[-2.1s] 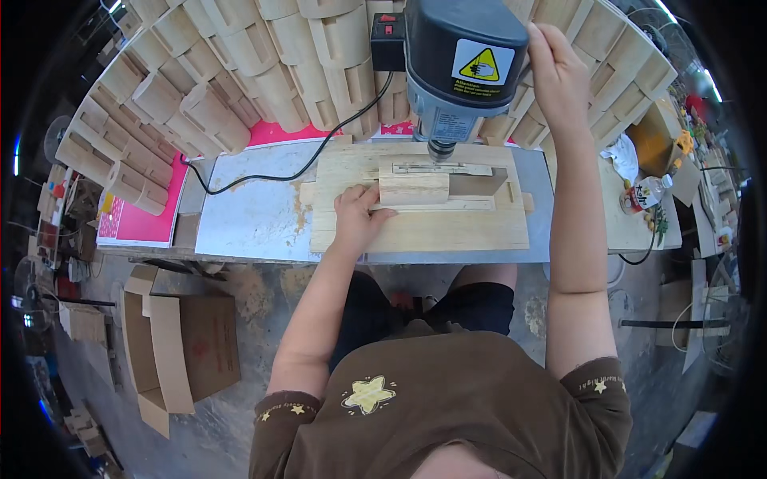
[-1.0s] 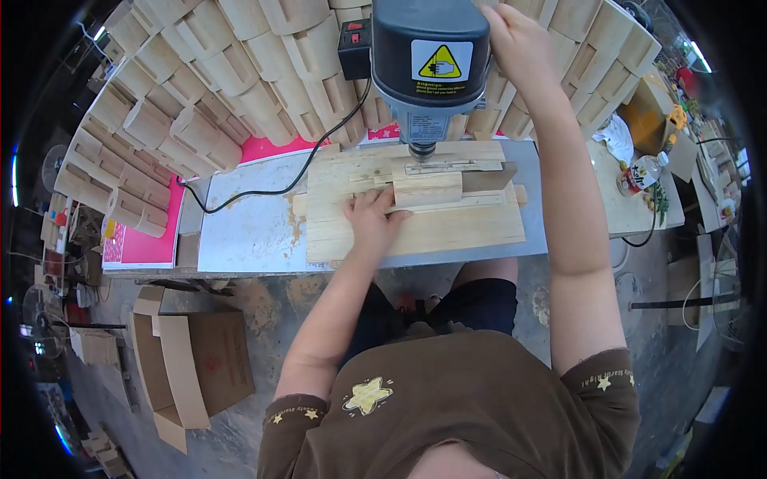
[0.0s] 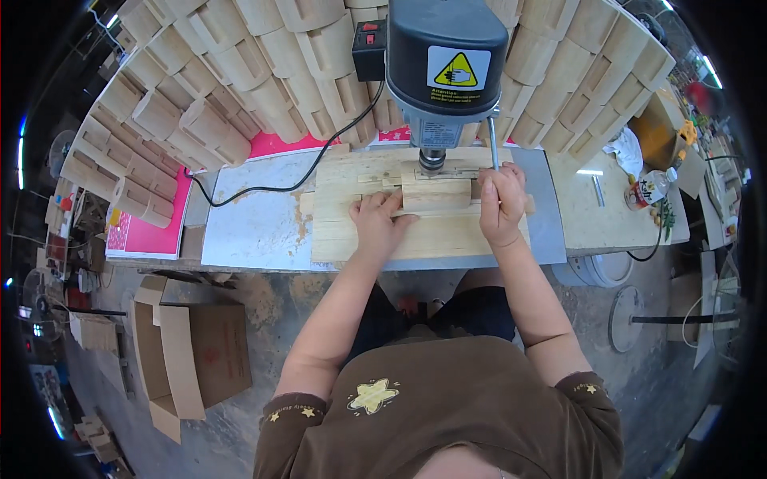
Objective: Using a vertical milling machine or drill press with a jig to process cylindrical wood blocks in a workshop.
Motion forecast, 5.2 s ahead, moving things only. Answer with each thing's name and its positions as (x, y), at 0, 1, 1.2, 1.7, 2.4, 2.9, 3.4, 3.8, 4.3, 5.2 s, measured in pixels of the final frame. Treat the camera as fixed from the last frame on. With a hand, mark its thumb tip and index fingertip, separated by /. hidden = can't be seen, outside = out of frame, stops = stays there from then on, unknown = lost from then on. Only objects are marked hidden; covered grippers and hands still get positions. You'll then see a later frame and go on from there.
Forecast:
wooden drilling jig: (475, 192) (474, 193) (448, 209) (445, 235) (443, 245) (469, 225) (458, 191) stops
slotted wooden cylinder: (436, 192) (433, 191) (400, 211) (270, 224) (364, 250) (426, 225) (417, 190) (412, 191) stops
drill press feed lever with red knob: (494, 150) (511, 51) (511, 51) (511, 51) (511, 51) (511, 51) (511, 51) (511, 51) (512, 103) (504, 134)
left hand: (412, 219)/(402, 193) (411, 214)/(400, 195) (382, 234)/(374, 215) (265, 226)/(252, 224) (338, 235)/(337, 255) (405, 251)/(385, 225) (399, 226)/(380, 189) (388, 221)/(380, 194) stops
right hand: (485, 181)/(481, 175) (476, 198)/(478, 168) (475, 205)/(476, 189) (482, 229)/(484, 210) (472, 236)/(474, 219) (473, 224)/(476, 206) (460, 186)/(464, 165) (549, 81)/(563, 56) (518, 68)/(530, 83) (510, 151)/(514, 162)

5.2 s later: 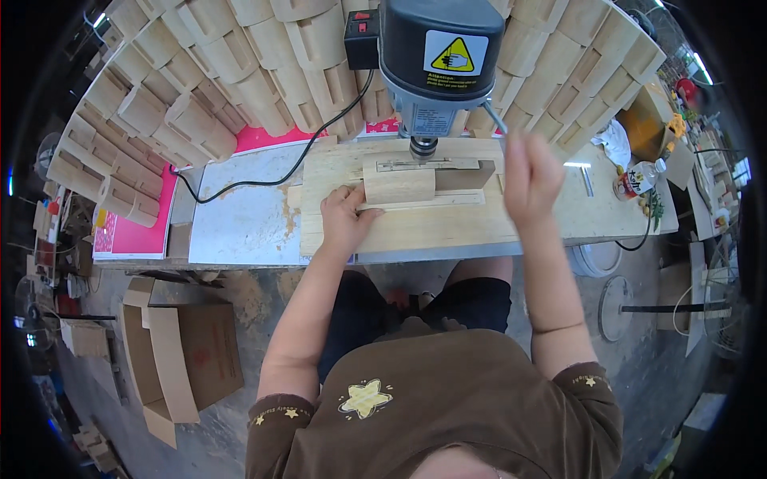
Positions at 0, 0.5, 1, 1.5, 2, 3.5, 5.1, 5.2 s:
wooden drilling jig: (446, 182) (469, 180) (467, 180) (468, 179) (470, 178) (451, 213) (433, 219) (433, 218)
slotted wooden cylinder: (399, 182) (426, 179) (427, 180) (425, 179) (429, 176) (215, 203) (94, 181) (94, 181)
drill press feed lever with red knob: (497, 121) (506, 75) (487, 135) (507, 81) (511, 34) stops
left hand: (378, 214)/(370, 187) (401, 208)/(392, 182) (402, 210)/(395, 181) (407, 211)/(393, 181) (408, 203)/(392, 178) (225, 227)/(200, 216) (139, 21)/(104, 28) outside
right hand: (504, 138)/(508, 150) (508, 28)/(523, 49) (480, 167)/(476, 157) (512, 42)/(514, 56) (480, 158)/(478, 141) (499, 223)/(495, 205) (476, 235)/(479, 217) (475, 235)/(479, 217)

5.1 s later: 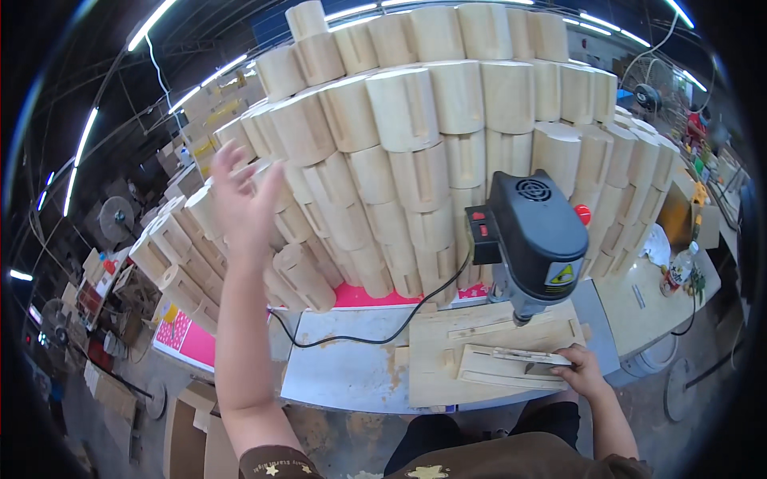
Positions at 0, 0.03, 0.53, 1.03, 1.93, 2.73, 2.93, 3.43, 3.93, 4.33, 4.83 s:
wooden drilling jig: (518, 366) (518, 366) (516, 365) (517, 366) (533, 369) (545, 342) (536, 330) (528, 332) stops
slotted wooden cylinder: (404, 109) (404, 109) (400, 107) (368, 237) (488, 384) (513, 352) (504, 336) (492, 338) stops
drill press feed lever with red knob: (581, 218) (581, 218) (581, 218) (581, 218) (581, 218) (581, 218) (581, 218) (581, 218) (581, 260) (573, 297) (569, 301)
left hand: (272, 169)/(227, 153) (301, 154)/(253, 133) (410, 109)/(368, 113) (320, 232)/(321, 216) (484, 361)/(478, 355) (495, 374)/(480, 355) (492, 365)/(474, 341) (474, 364)/(468, 343) stops
right hand: (553, 373)/(555, 358) (552, 373)/(555, 358) (544, 372)/(548, 355) (546, 372)/(547, 355) (555, 358)/(549, 346) (554, 340)/(555, 321) (545, 326)/(547, 308) (579, 248)/(571, 232) (580, 222)/(582, 225) (576, 309)/(573, 310) (564, 316)/(564, 316)

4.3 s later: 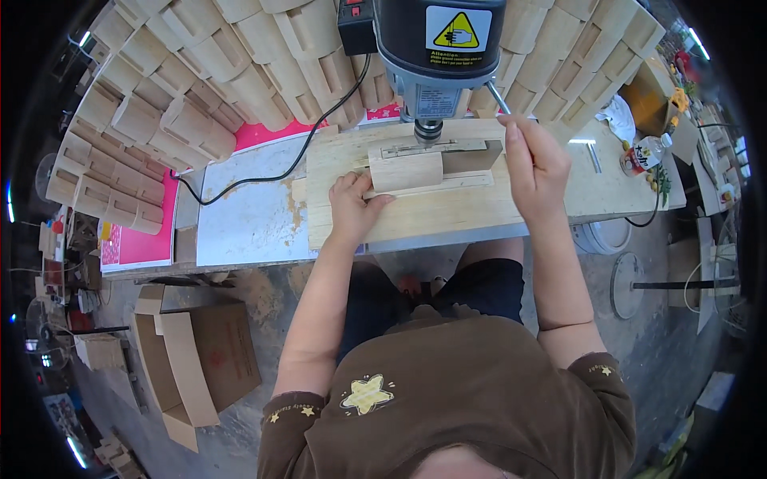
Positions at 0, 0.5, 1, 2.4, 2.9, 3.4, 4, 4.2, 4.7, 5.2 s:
wooden drilling jig: (453, 164) (454, 164) (475, 162) (479, 161) (472, 164) (451, 216) (460, 216) (471, 211) (472, 206) (467, 170)
slotted wooden cylinder: (406, 168) (407, 167) (432, 164) (436, 162) (430, 167) (321, 229) (412, 220) (427, 215) (429, 208) (427, 174)
drill press feed lever with red knob: (499, 101) (497, 111) (504, 34) (514, 29) (511, 13) stops
left hand: (385, 196)/(380, 178) (387, 198)/(379, 179) (414, 195)/(403, 171) (416, 194)/(404, 171) (414, 195)/(401, 175) (305, 225)/(299, 231) (392, 220)/(386, 225) (429, 243)/(401, 212) (435, 240)/(408, 200) (409, 214)/(388, 178)
right hand: (508, 127)/(505, 129) (493, 137)/(493, 138) outside outside (480, 165)/(479, 143) (491, 203)/(492, 185) (483, 211)/(485, 191) (481, 209)/(485, 189) (478, 208)/(482, 185) (472, 171)/(475, 147)

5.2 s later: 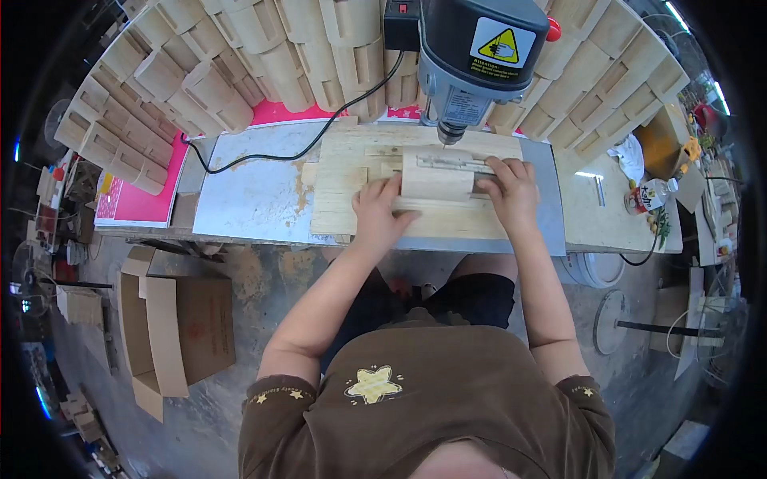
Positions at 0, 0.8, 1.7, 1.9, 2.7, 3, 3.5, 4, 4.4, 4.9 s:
wooden drilling jig: (477, 181) (467, 172) (466, 173) (466, 172) (487, 175) (485, 176) (485, 175) (487, 174) (482, 181) (456, 240)
slotted wooden cylinder: (437, 178) (421, 169) (420, 168) (420, 167) (445, 169) (444, 170) (444, 170) (445, 169) (441, 177) (378, 244)
drill press feed lever with red knob: (551, 32) (544, 28) (515, 128) (530, 118) (543, 99) (528, 120) (527, 122) (550, 37) stops
left hand: (413, 215)/(400, 176) (397, 199)/(389, 169) (394, 198)/(388, 169) (394, 199)/(388, 171) (418, 195)/(412, 167) (418, 200)/(411, 169) (419, 197)/(411, 170) (424, 197)/(415, 170) (415, 201)/(410, 178) (340, 267)/(335, 242)
right hand: (482, 183)/(489, 160) (538, 16)/(536, 25) (499, 159)/(498, 149) (530, 136)/(530, 137) (551, 89)/(552, 108) (524, 157)/(519, 154) (520, 155)/(518, 151) (531, 46)/(528, 35) (487, 181)/(488, 162) (493, 231)/(493, 214)

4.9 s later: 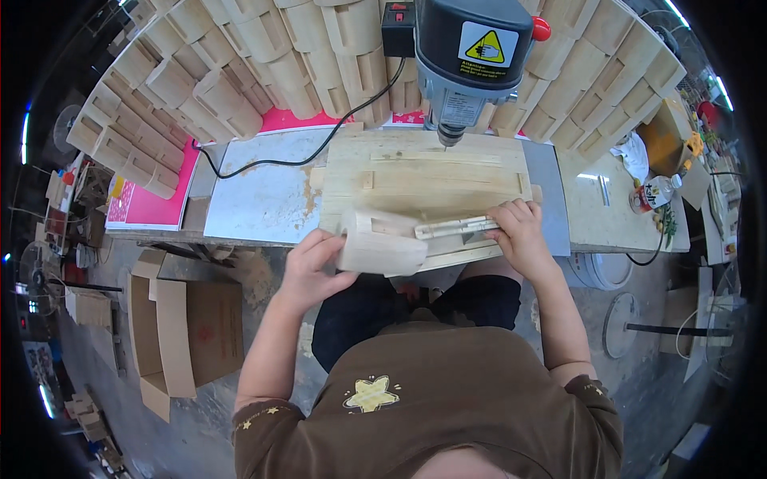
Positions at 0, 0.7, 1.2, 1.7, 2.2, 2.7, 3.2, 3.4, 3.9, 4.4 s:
wooden drilling jig: (460, 239) (462, 238) (490, 224) (465, 174) (471, 174) (468, 175) (469, 174) (470, 174) (491, 176) (490, 175)
slotted wooden cylinder: (383, 243) (404, 235) (449, 221) (425, 171) (427, 169) (425, 170) (425, 168) (426, 169) (450, 169) (450, 169)
drill press feed lever with red knob: (537, 37) (537, 37) (537, 37) (537, 37) (540, 21) (516, 106) (510, 127) (517, 122) (531, 58) (517, 120)
left hand: (346, 266)/(342, 241) (383, 223)/(376, 239) (423, 259)/(411, 219) (408, 202)/(395, 168) (401, 197)/(396, 171) (401, 197)/(396, 171) (401, 199)/(394, 170) (401, 196)/(396, 173) (425, 197)/(417, 169) (425, 198)/(418, 170)
right hand: (497, 231)/(496, 213) (495, 233)/(496, 215) (496, 224)/(505, 197) (475, 174)/(484, 148) (543, 23)/(539, 15) (540, 114)/(538, 114) (498, 161)/(498, 150) (517, 148)/(516, 147) (533, 13)/(539, 30) (521, 152)/(517, 144)

